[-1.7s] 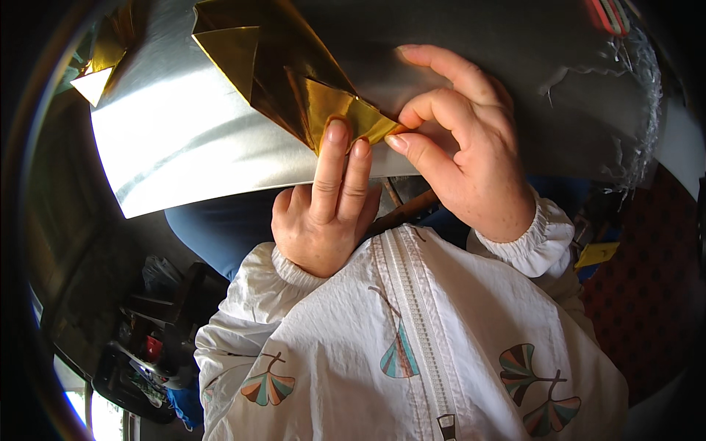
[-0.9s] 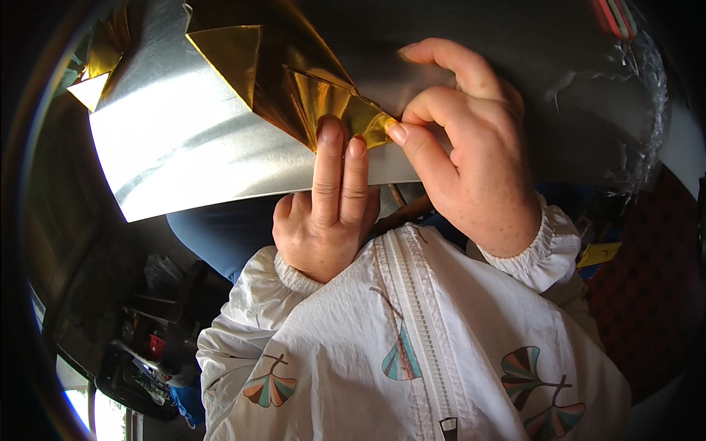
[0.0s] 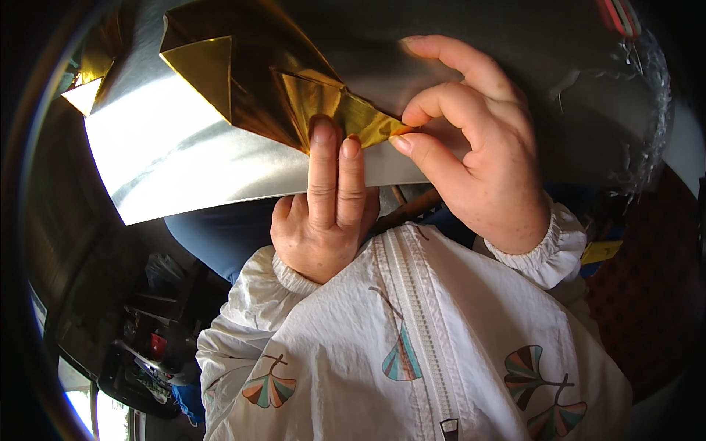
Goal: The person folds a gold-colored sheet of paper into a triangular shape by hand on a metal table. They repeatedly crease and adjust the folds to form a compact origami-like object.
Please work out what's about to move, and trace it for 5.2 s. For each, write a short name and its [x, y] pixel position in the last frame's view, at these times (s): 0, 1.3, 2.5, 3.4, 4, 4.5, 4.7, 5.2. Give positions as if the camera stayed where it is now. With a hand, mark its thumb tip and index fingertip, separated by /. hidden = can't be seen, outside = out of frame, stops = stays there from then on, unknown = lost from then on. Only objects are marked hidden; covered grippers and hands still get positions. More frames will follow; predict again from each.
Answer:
gold foil paper sheet: [282, 79] [281, 77] [281, 72] [278, 56] [288, 57] [297, 54] [296, 55] [331, 70]
left hand: [357, 187]/[340, 130] [339, 172]/[358, 129] [339, 179]/[351, 131] [341, 174]/[350, 122] [344, 179]/[352, 125] [354, 199]/[344, 141] [346, 204]/[331, 153] [314, 184]/[292, 126]
right hand: [411, 131]/[424, 124] [446, 127]/[443, 118] [399, 178]/[393, 123] [361, 175]/[337, 112] [356, 141]/[321, 98] [318, 99]/[309, 60] [328, 91]/[302, 58] [352, 120]/[339, 82]

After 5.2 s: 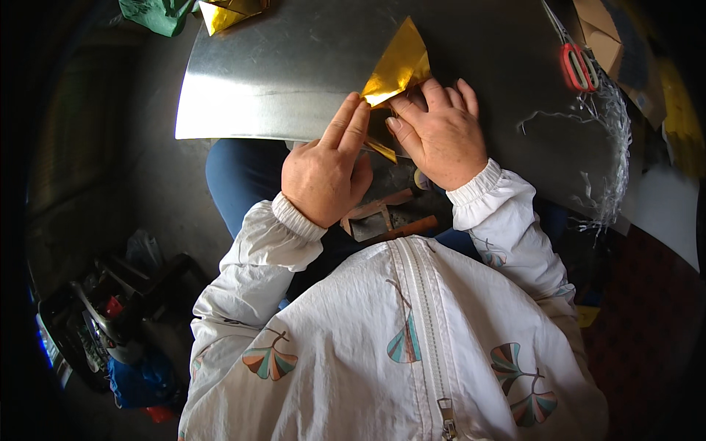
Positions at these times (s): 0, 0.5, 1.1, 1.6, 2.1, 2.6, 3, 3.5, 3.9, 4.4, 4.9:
gold foil paper sheet: [392, 86] [395, 89] [375, 131] [410, 106] [412, 112] [413, 98] [411, 94] [408, 93] [408, 91] [408, 91] [403, 96]
left hand: [354, 158]/[361, 107] [360, 163]/[368, 113] [336, 140]/[340, 115] [375, 154]/[407, 122] [381, 148]/[401, 125] [391, 145]/[394, 122] [399, 136]/[388, 122] [392, 133]/[383, 126] [389, 117]/[377, 98] [389, 114]/[383, 100] [380, 146]/[378, 129]
right hand: [394, 119]/[391, 97] [447, 113]/[446, 86] [401, 130]/[399, 108] [411, 107]/[406, 115] [423, 174]/[409, 141] [417, 144]/[419, 136] [422, 130]/[424, 135] [420, 126]/[428, 137] [420, 124]/[427, 137] [415, 120]/[428, 136] [414, 117]/[428, 133]

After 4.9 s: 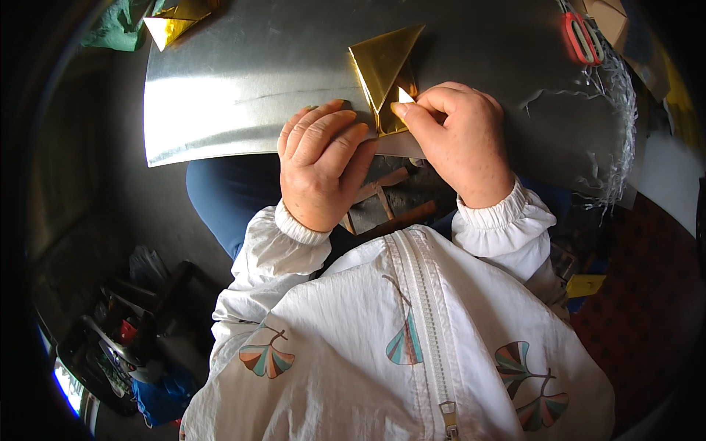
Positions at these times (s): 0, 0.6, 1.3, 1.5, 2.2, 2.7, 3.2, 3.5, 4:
gold foil paper sheet: [387, 84] [386, 80] [387, 89] [385, 85] [382, 80] [377, 72] stops
left hand: [366, 143]/[361, 126] [383, 163]/[391, 121] [377, 162]/[385, 119] [378, 163]/[382, 117] [370, 163]/[380, 113] [376, 167]/[384, 110] [396, 178]/[390, 107] [393, 175]/[390, 108] [385, 171]/[392, 107]
right hand: [402, 107]/[420, 123] [399, 109]/[418, 118] [431, 133]/[442, 112] [427, 128]/[436, 112] [413, 113]/[429, 119] [413, 95]/[428, 102] [412, 91]/[430, 97] [428, 105]/[433, 89] [428, 98]/[438, 91]

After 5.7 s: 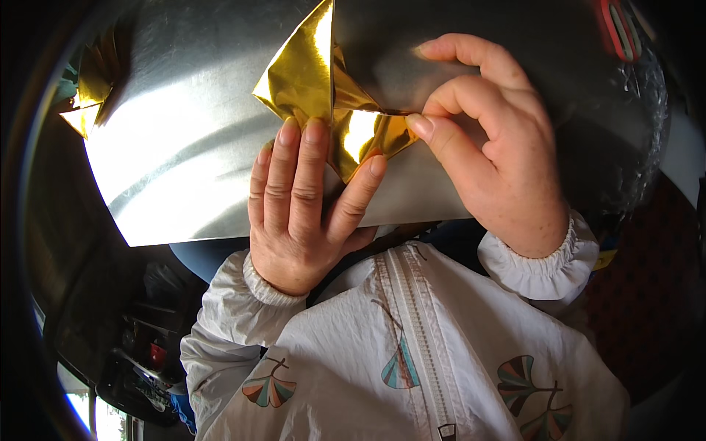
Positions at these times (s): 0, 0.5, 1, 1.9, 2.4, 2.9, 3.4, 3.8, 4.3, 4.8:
gold foil paper sheet: [334, 106] [330, 102] [331, 102] [335, 98] [331, 96] [332, 91] [335, 78] [330, 74] [313, 79] [324, 87]
left hand: [372, 216]/[379, 152] [372, 213]/[373, 145] [384, 214]/[371, 142] [392, 216]/[371, 138] [395, 214]/[373, 137] [396, 206]/[371, 129] [401, 205]/[363, 124] [406, 210]/[359, 122] [408, 213]/[362, 121] [379, 202]/[297, 67]
right hand: [429, 120]/[441, 120] [422, 109]/[434, 108] [422, 104]/[436, 102] [412, 204]/[392, 154] [401, 206]/[385, 135] [397, 196]/[385, 126] [388, 186]/[375, 117] [390, 179]/[376, 104] [383, 173]/[351, 93] [373, 173]/[348, 90]

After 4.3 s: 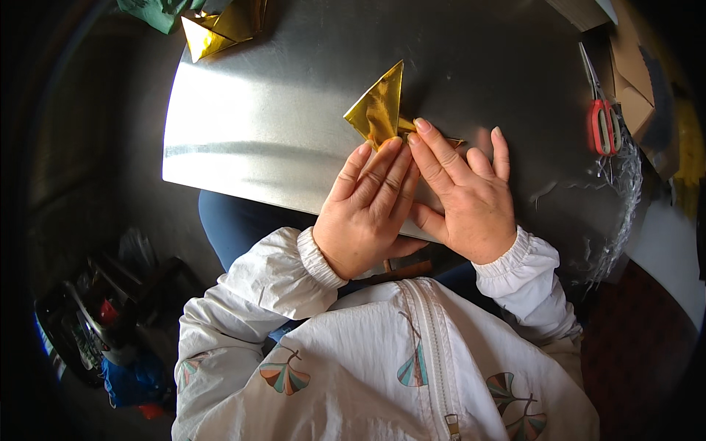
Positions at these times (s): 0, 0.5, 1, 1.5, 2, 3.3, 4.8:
left hand: [420, 239]/[413, 160] [408, 219]/[388, 109] [408, 224]/[386, 108] [408, 207]/[389, 94] [413, 178]/[389, 82] [390, 58]/[381, 69] [380, 105]/[384, 59]
right hand: [413, 202]/[414, 139] [406, 199]/[413, 137] [404, 202]/[400, 141] [398, 200]/[392, 149] stops

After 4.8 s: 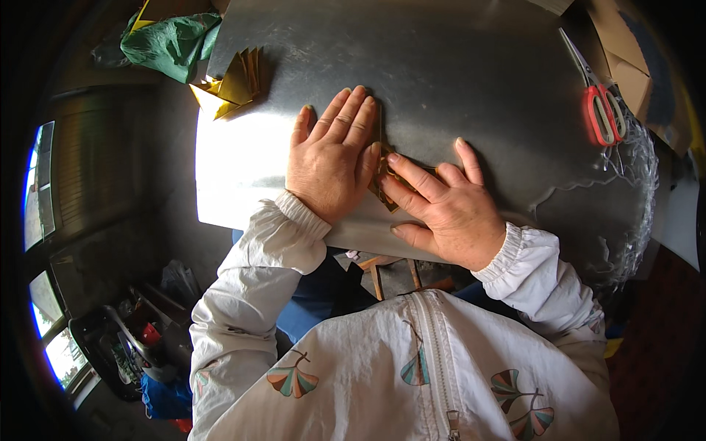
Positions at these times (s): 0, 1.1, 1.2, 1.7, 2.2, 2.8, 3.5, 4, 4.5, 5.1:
gold foil paper sheet: [381, 160] [407, 277] [401, 304] [390, 369] [391, 365] [393, 320] [396, 277] [399, 292] [392, 296] [387, 294]
left hand: [372, 142]/[367, 99] [325, 270]/[332, 256] [316, 288]/[326, 278] [315, 383]/[319, 373] [339, 375]/[370, 348] [334, 314]/[364, 303] [361, 288]/[389, 262] [349, 283]/[374, 270] [344, 280]/[364, 264] [346, 277]/[364, 254]
right hand: [400, 228]/[385, 181] [433, 283]/[427, 271] [426, 311]/[425, 298] [430, 339]/[420, 353] [443, 380]/[418, 356] [479, 333]/[430, 312] [398, 314]/[405, 292] [459, 271]/[437, 262] [454, 275]/[420, 274] [446, 281]/[424, 276]

